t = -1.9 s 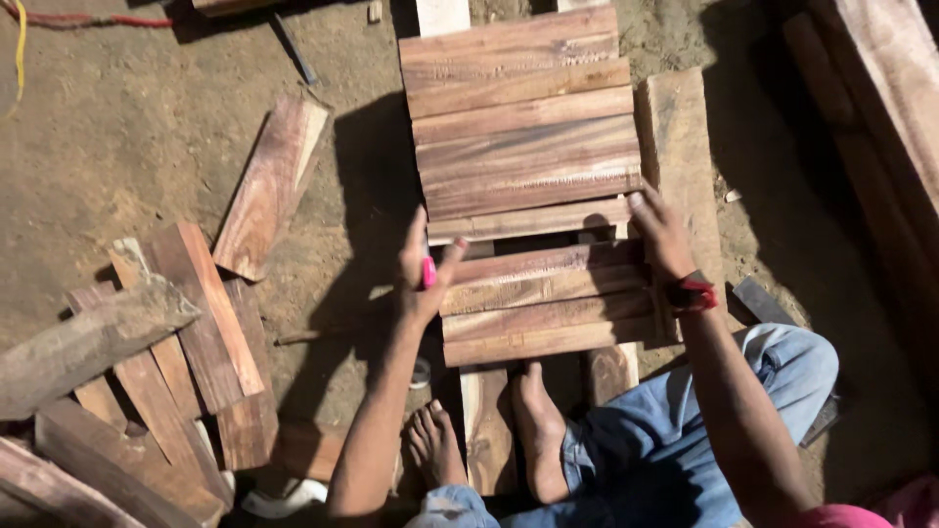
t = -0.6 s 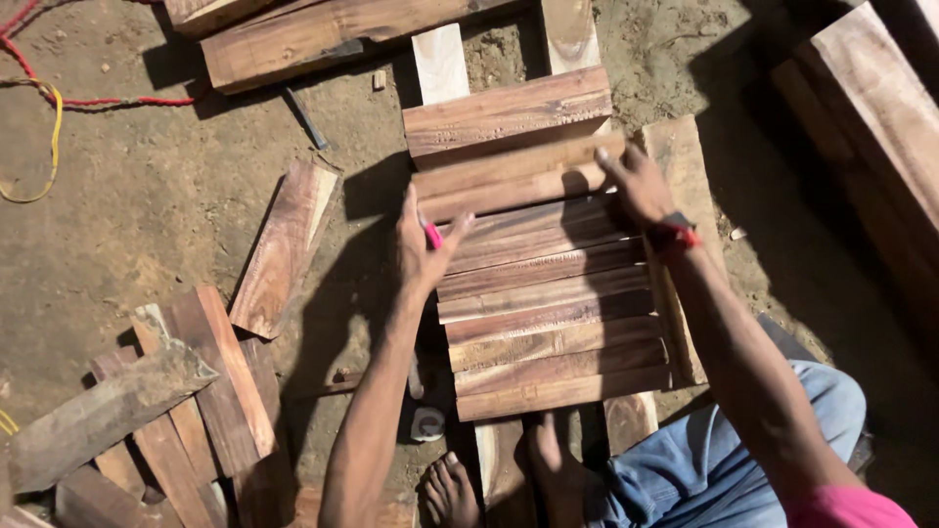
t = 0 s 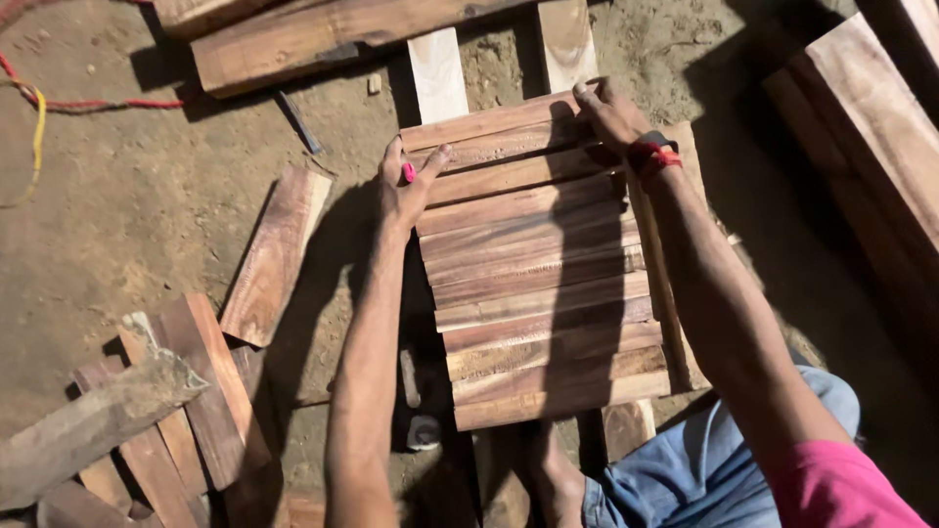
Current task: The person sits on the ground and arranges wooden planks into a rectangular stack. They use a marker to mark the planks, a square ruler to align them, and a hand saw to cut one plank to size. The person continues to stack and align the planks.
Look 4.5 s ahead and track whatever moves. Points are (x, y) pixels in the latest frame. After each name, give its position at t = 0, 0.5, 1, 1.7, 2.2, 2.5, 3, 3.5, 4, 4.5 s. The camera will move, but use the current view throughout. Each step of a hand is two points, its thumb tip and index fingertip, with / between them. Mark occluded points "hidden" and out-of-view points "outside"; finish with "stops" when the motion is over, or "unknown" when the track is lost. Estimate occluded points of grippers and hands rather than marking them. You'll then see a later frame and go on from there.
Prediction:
pink marker pen: (408, 172) (400, 331) (461, 441) (462, 435) (459, 427) (461, 437) (372, 439) (375, 474) stops
metal try square: (782, 352) (782, 352) (782, 352) (782, 352) (782, 352) (782, 352) (767, 333) (912, 361) outside (499, 317)
narrow wooden plank: (558, 375) (558, 375) (557, 358) (556, 356) (555, 354) (545, 353) (555, 374) stops
narrow wooden plank: (562, 402) (562, 402) (558, 384) (555, 386) (555, 384) (547, 383) (569, 412) stops
left hand: (448, 149)/(426, 141) (431, 290)/(399, 249) (504, 404)/(443, 362) (506, 402)/(444, 352) (505, 400)/(442, 350) (495, 405)/(439, 355) (415, 458)/(377, 423) (478, 404)/(443, 372) (483, 383)/(447, 362) (466, 392)/(451, 357)
right hand: (571, 84)/(586, 90) (673, 221)/(658, 190) (644, 348)/(653, 314) (645, 333)/(650, 295) (650, 331)/(652, 297) (638, 325)/(650, 291) (828, 428)/(844, 439) outside outside (528, 416)/(522, 384)

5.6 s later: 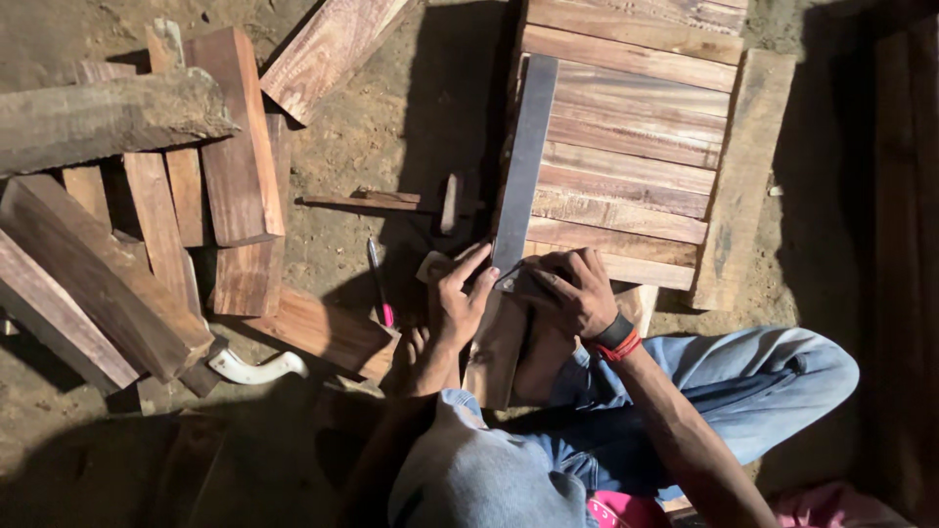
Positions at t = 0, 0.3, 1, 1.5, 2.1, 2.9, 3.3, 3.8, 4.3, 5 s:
left hand: (493, 267)/(488, 244) (496, 268)/(491, 245) (462, 168)/(460, 145) (454, 178)/(457, 157) (465, 173)/(468, 152) (447, 165)/(454, 143) (469, 167)/(460, 132) (472, 161)/(440, 106) (472, 180)/(440, 116) (455, 175)/(430, 115)

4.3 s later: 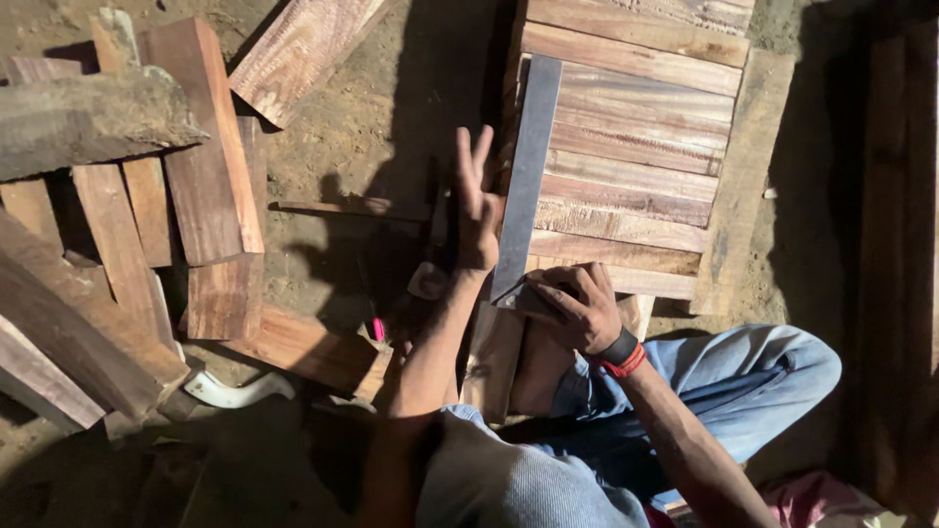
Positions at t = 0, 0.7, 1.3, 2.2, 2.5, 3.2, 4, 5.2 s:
wide reddish wooden block: (307, 47) (307, 47) (307, 47) (307, 47) (307, 47) (307, 47) (336, 10) (347, 239)
left hand: (473, 193)/(434, 120) (454, 187)/(422, 118) (466, 188)/(440, 120) (469, 193)/(447, 126) (434, 176)/(414, 115) (457, 176)/(429, 112) (330, 86)/outside (345, 307)/(313, 253)

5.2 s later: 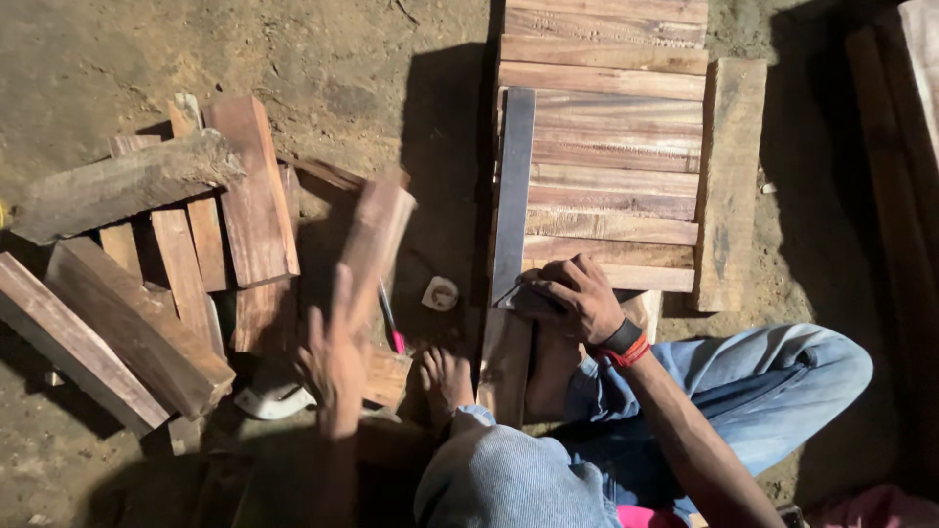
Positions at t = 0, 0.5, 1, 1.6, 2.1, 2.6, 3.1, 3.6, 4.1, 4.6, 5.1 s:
wide reddish wooden block: (367, 261) (421, 317) (421, 317) (412, 321) (416, 315) (442, 303) (438, 280) (453, 270) (450, 264) (446, 261) (453, 265)
left hand: (368, 323)/(338, 275) (434, 366)/(440, 327) (416, 359)/(395, 305) (427, 354)/(385, 311) (431, 348)/(395, 308) (451, 330)/(421, 284) (447, 304)/(414, 260) (458, 295)/(428, 251) (457, 289)/(429, 247) (455, 285)/(419, 248) (464, 288)/(435, 249)

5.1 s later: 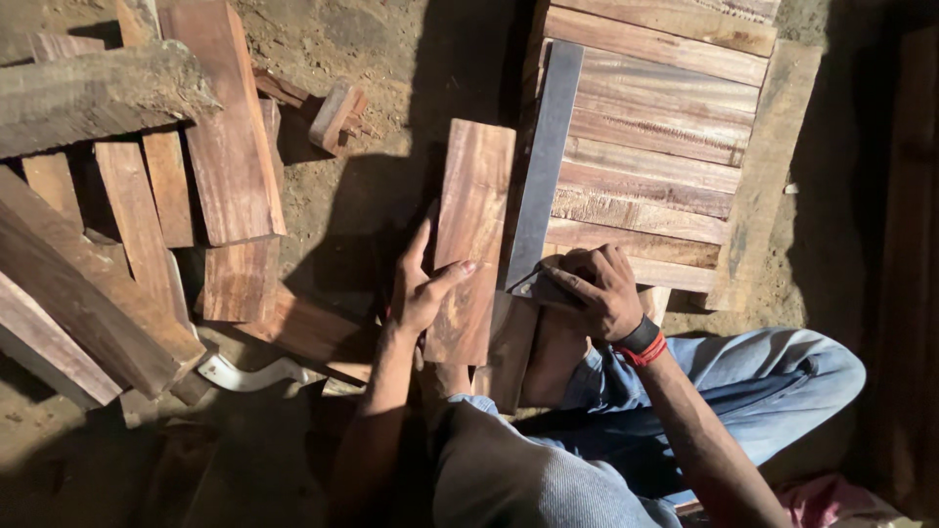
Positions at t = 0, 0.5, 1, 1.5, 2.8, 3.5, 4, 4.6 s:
wide reddish wooden block: (469, 242) (460, 239) (464, 238) (460, 218) (449, 199) (466, 189) (470, 192) (464, 207)
left hand: (471, 264)/(438, 215) (461, 263)/(426, 219) (463, 259)/(422, 217) (461, 242)/(419, 202) (444, 225)/(420, 165) (459, 212)/(433, 149) (461, 214)/(433, 156) (455, 228)/(435, 169)

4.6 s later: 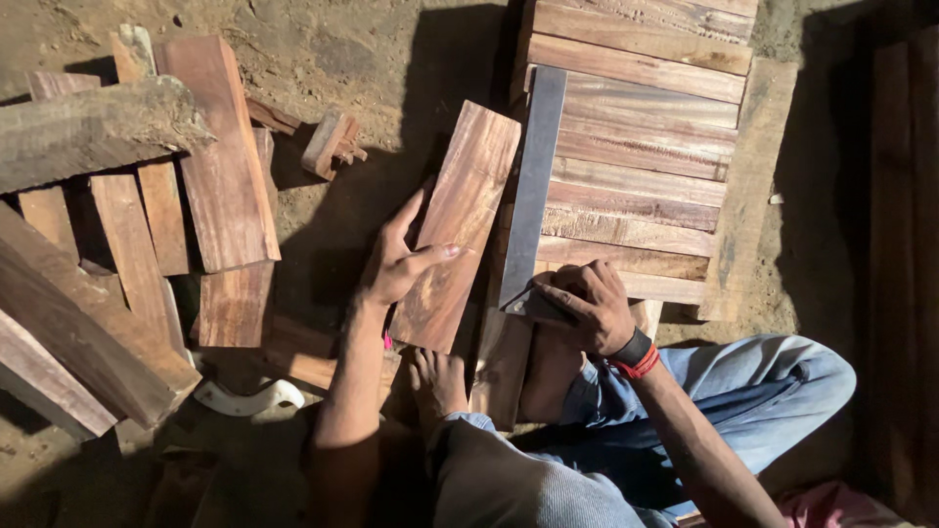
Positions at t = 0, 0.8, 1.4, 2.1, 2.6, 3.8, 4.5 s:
wide reddish wooden block: (455, 226) (462, 212) (456, 180) (459, 183) (468, 190) (469, 165) (474, 166)
left hand: (447, 247)/(426, 189) (451, 236)/(429, 177) (455, 207)/(420, 156) (458, 209)/(427, 155) (465, 211)/(441, 150) (467, 185)/(439, 128) (474, 187)/(443, 135)

